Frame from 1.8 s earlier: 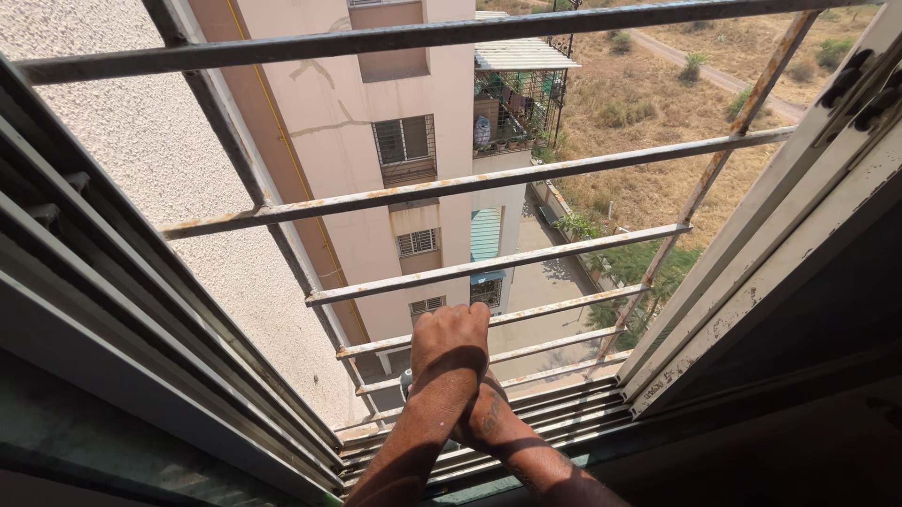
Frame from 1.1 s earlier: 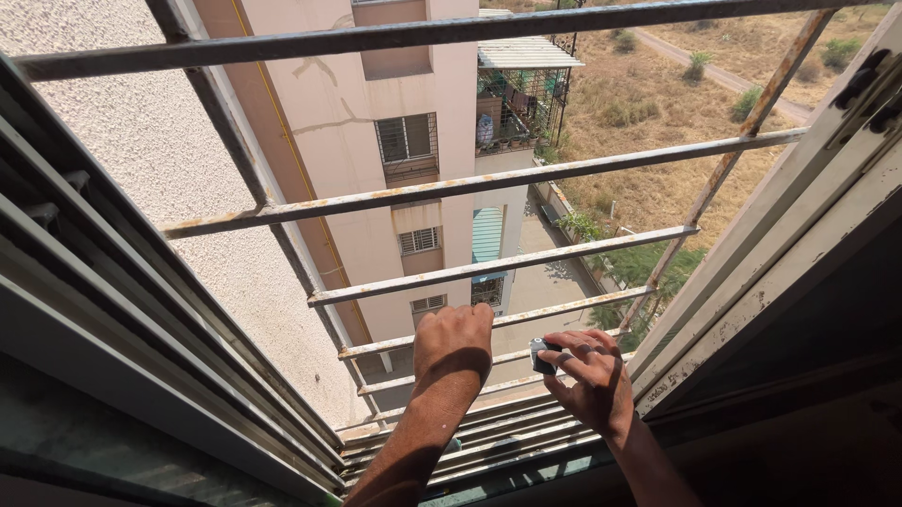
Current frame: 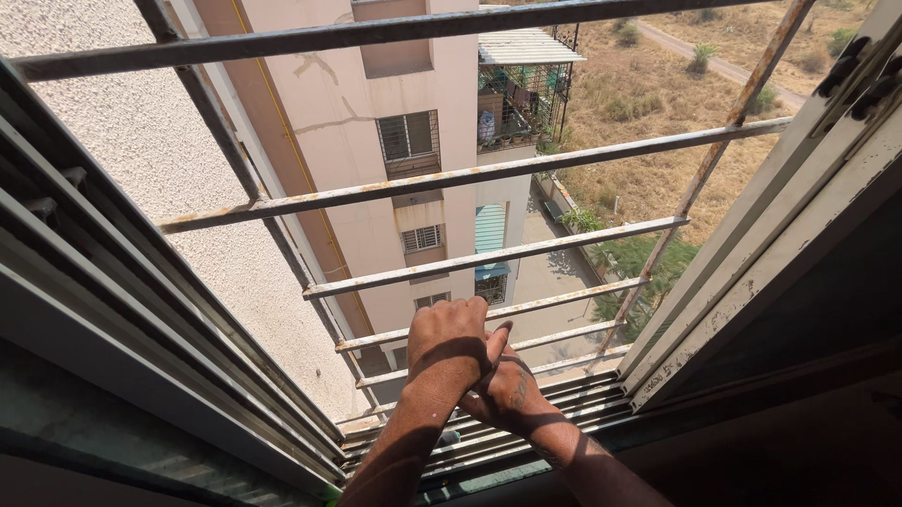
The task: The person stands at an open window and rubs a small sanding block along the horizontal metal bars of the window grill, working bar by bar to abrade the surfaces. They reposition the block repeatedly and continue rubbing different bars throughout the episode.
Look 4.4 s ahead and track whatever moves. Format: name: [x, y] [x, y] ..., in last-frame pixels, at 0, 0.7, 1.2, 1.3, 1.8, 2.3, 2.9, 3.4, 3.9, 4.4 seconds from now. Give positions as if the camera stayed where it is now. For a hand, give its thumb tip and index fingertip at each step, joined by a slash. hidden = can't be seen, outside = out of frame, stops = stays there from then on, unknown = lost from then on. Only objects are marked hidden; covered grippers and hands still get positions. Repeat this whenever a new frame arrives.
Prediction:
small gray folded sandpaper block: hidden [545, 344] [531, 348] [528, 349] [514, 354] [559, 341] [510, 352] [470, 361] [532, 348] [466, 361]
left hand: [508, 335]/[475, 324] [511, 333]/[472, 328] [508, 333]/[471, 326] [507, 335]/[471, 327] [502, 336]/[471, 324] [469, 335]/[447, 328] [460, 336]/[434, 332] stops
right hand: [452, 394]/[453, 368] [542, 353]/[544, 340] [419, 394]/[420, 373] [420, 396]/[411, 373] [516, 371]/[502, 357] [563, 347]/[555, 333] [444, 388]/[443, 372] [476, 368]/[470, 352] [534, 354]/[529, 337] [470, 373]/[462, 352]

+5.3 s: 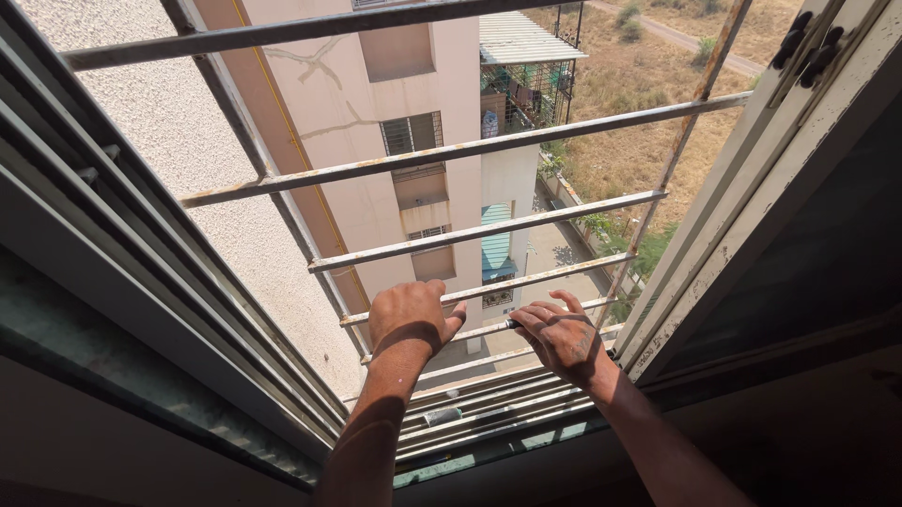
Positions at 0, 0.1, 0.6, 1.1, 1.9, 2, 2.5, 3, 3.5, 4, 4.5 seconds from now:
small gray folded sandpaper block: [514, 323] [530, 319] [519, 325] [444, 353] [516, 324] [506, 329] [463, 332] [475, 329] [477, 339] [475, 333] [468, 331]
right hand: [521, 330]/[513, 315] [535, 326]/[528, 311] [523, 332]/[519, 315] [455, 357]/[439, 346] [527, 328]/[516, 313] [515, 336]/[508, 325] [476, 342]/[463, 336] [496, 336]/[481, 327] [489, 351]/[488, 342] [482, 341]/[472, 322] [479, 340]/[462, 324]

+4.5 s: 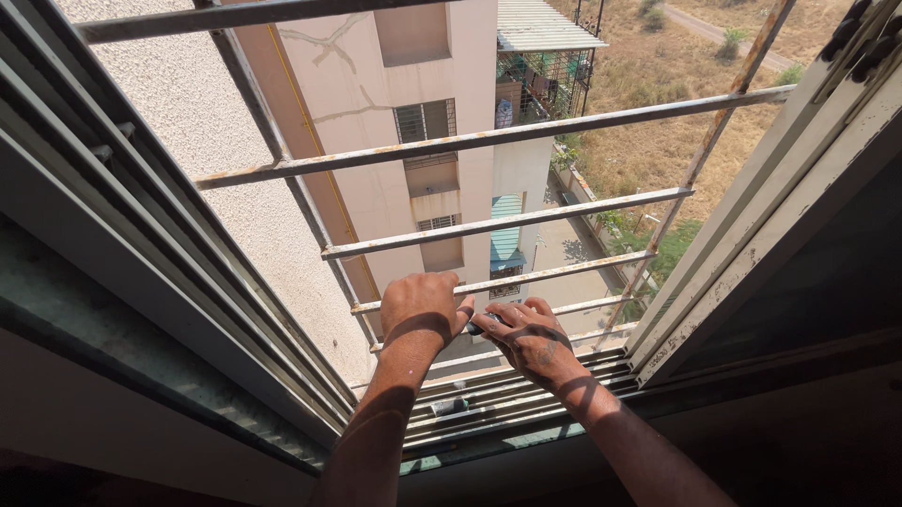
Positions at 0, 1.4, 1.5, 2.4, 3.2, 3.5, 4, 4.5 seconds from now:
small gray folded sandpaper block: [478, 325] [497, 323] [473, 326] [518, 321] [460, 333] [489, 328] [537, 320] [478, 332]
right hand: [489, 334]/[472, 317] [518, 332]/[496, 315] [490, 337]/[474, 325] [540, 325]/[519, 313] [483, 336]/[460, 327] [458, 347]/[446, 349] [564, 323]/[538, 306] [502, 336]/[482, 321]

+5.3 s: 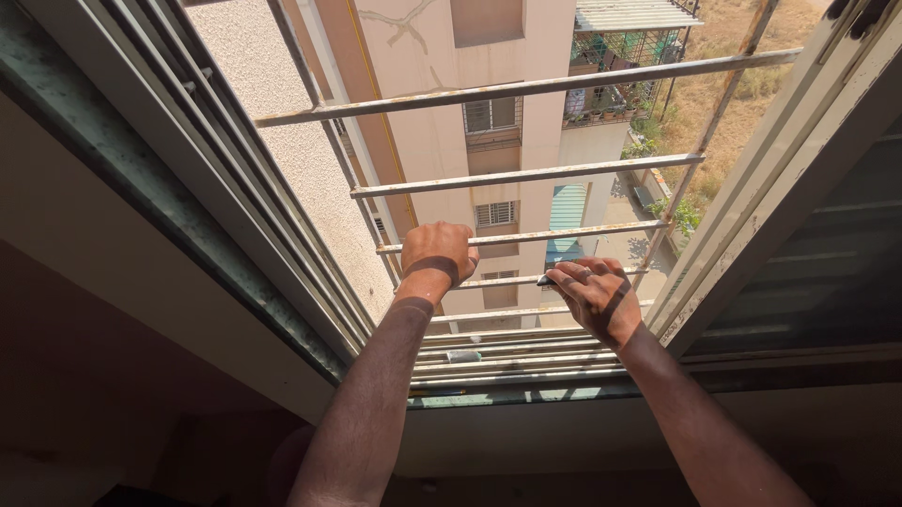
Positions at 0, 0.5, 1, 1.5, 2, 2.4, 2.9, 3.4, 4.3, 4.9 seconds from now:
small gray folded sandpaper block: [547, 279] [542, 304] [468, 316] [512, 312] [524, 312] [446, 309] [473, 313] [569, 307] [490, 316] [602, 298]
right hand: [556, 285]/[552, 271] [548, 311]/[543, 295] [475, 320]/[469, 311] [522, 319]/[515, 307] [530, 316]/[524, 303] [453, 318]/[442, 316] [485, 317]/[475, 313] [573, 312]/[570, 301] [509, 319]/[492, 308] [607, 302]/[607, 290]

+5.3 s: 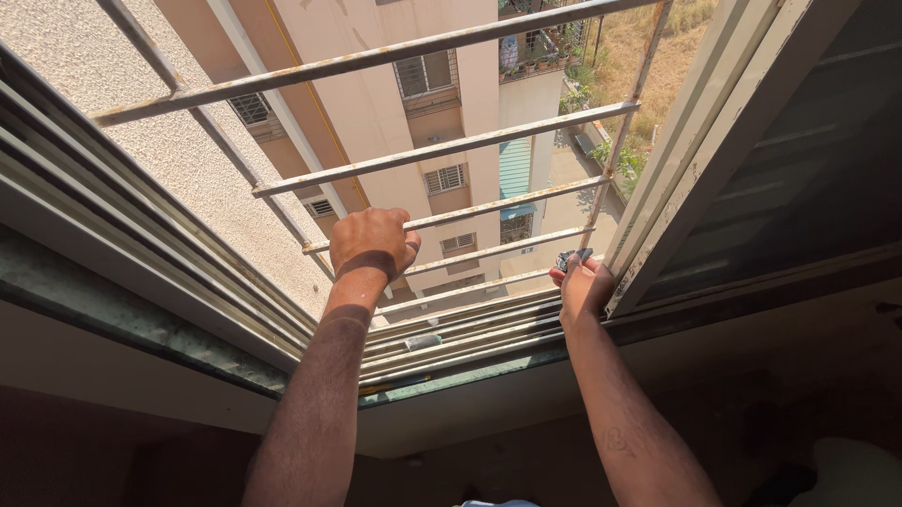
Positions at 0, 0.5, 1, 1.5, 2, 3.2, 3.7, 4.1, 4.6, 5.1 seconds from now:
small gray folded sandpaper block: [571, 261] [574, 263] [573, 264] [578, 231] [582, 213] [587, 200] [585, 212] [579, 220] [582, 224] [590, 178]
right hand: [575, 247]/[577, 249] [579, 247]/[571, 251] [578, 246]/[569, 248] [586, 220]/[590, 223] [588, 200]/[594, 202] [594, 193]/[596, 196] [593, 196]/[592, 200] [589, 205]/[594, 210] [590, 214]/[592, 217] [597, 168]/[608, 172]

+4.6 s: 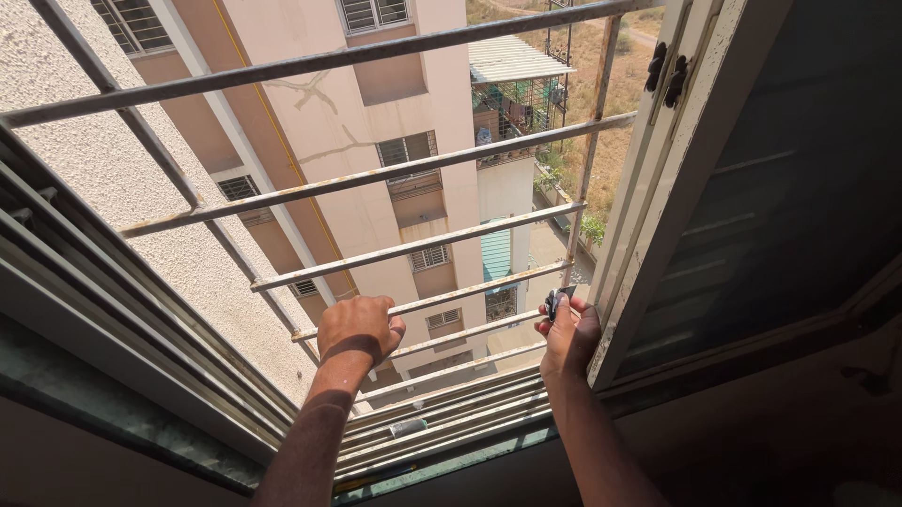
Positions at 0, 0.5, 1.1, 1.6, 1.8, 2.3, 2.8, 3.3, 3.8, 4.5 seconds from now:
small gray folded sandpaper block: [557, 303] [559, 261] [560, 249] [562, 240] [566, 230] [563, 228] [565, 229] [571, 224] [547, 209] [457, 234]
right hand: [563, 294]/[565, 296] [564, 253]/[574, 256] [565, 240]/[569, 244] [567, 236]/[573, 239] [572, 226]/[575, 229] [570, 222]/[575, 227] [571, 226]/[574, 230] [571, 223]/[579, 215] [535, 213]/[557, 197] [457, 251]/[459, 222]

